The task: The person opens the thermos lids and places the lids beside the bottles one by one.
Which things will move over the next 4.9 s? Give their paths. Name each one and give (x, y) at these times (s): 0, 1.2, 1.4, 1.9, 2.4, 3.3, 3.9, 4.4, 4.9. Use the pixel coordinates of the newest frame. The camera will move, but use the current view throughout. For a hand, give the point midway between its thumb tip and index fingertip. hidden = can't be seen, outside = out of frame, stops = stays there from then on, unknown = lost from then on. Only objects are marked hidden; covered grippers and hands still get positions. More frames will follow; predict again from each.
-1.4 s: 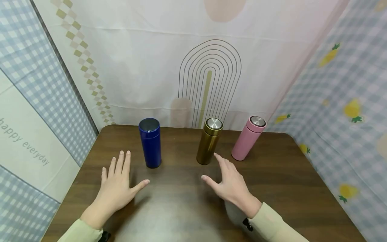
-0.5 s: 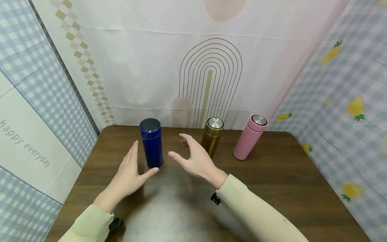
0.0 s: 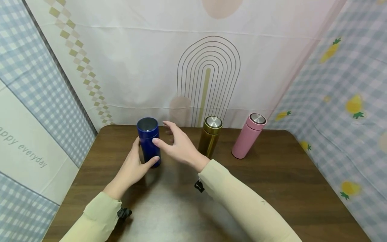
blue thermos bottle: (151, 147) (166, 161) (170, 166) (172, 170) (167, 173) (168, 172) (172, 174) (171, 175) (167, 172)
blue thermos lid: (148, 127) (178, 151) (187, 155) (197, 158) (201, 161) stops
left hand: (151, 145) (171, 160) (173, 165) (174, 170) (176, 171) (178, 170) (181, 173) (180, 173) (178, 170)
right hand: (160, 130) (175, 151) (183, 155) (193, 156) (195, 157) (194, 153) (197, 156) stops

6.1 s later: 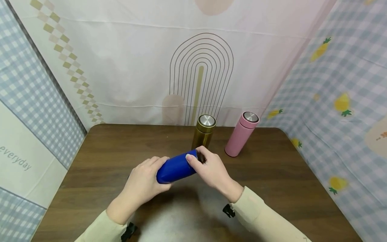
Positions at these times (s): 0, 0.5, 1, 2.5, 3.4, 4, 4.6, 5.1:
right hand: (192, 156) (191, 153) (191, 157) (188, 164) (191, 162) (189, 165) (192, 158) (191, 163)

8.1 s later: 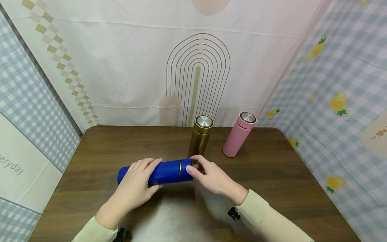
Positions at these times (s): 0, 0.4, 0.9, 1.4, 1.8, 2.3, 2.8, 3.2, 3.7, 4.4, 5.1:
blue thermos bottle: (150, 173) (150, 174) (150, 174) (149, 174) (150, 174) (150, 174) (150, 174) (151, 174) (148, 174) (145, 174) (139, 165)
right hand: (190, 164) (187, 166) (189, 163) (187, 167) (189, 165) (188, 167) (188, 165) (186, 173) (183, 172) (181, 174) (187, 169)

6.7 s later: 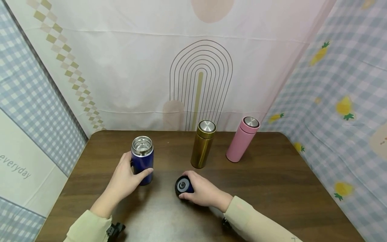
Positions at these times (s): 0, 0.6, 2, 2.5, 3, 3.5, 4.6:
blue thermos bottle: (143, 162) (144, 154) (145, 142) stops
blue thermos lid: (184, 186) (175, 184) (155, 182) stops
left hand: (147, 160) (147, 154) (142, 152) (151, 162) (164, 163) (180, 161) (201, 154)
right hand: (182, 185) (175, 184) (185, 171) (205, 166) (214, 161) (218, 148) (212, 137)

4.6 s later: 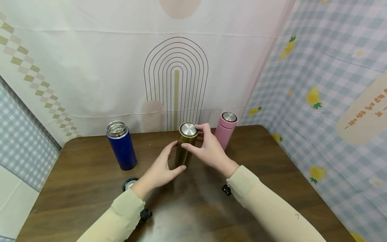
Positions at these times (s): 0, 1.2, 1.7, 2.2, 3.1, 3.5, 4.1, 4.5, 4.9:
gold thermos bottle: (184, 151) (152, 173) (149, 173) (155, 178) (155, 179) (155, 180) (161, 181) (163, 185) (158, 180)
gold thermos lid with silver top: (188, 132) (182, 157) (182, 158) (186, 162) (187, 165) (188, 166) (189, 159) (190, 164) (183, 159)
left hand: (182, 153) (161, 171) (159, 171) (163, 177) (163, 178) (164, 179) (167, 178) (171, 187) (166, 180)
right hand: (191, 136) (181, 153) (182, 157) (184, 161) (184, 163) (185, 163) (184, 157) (184, 162) (181, 156)

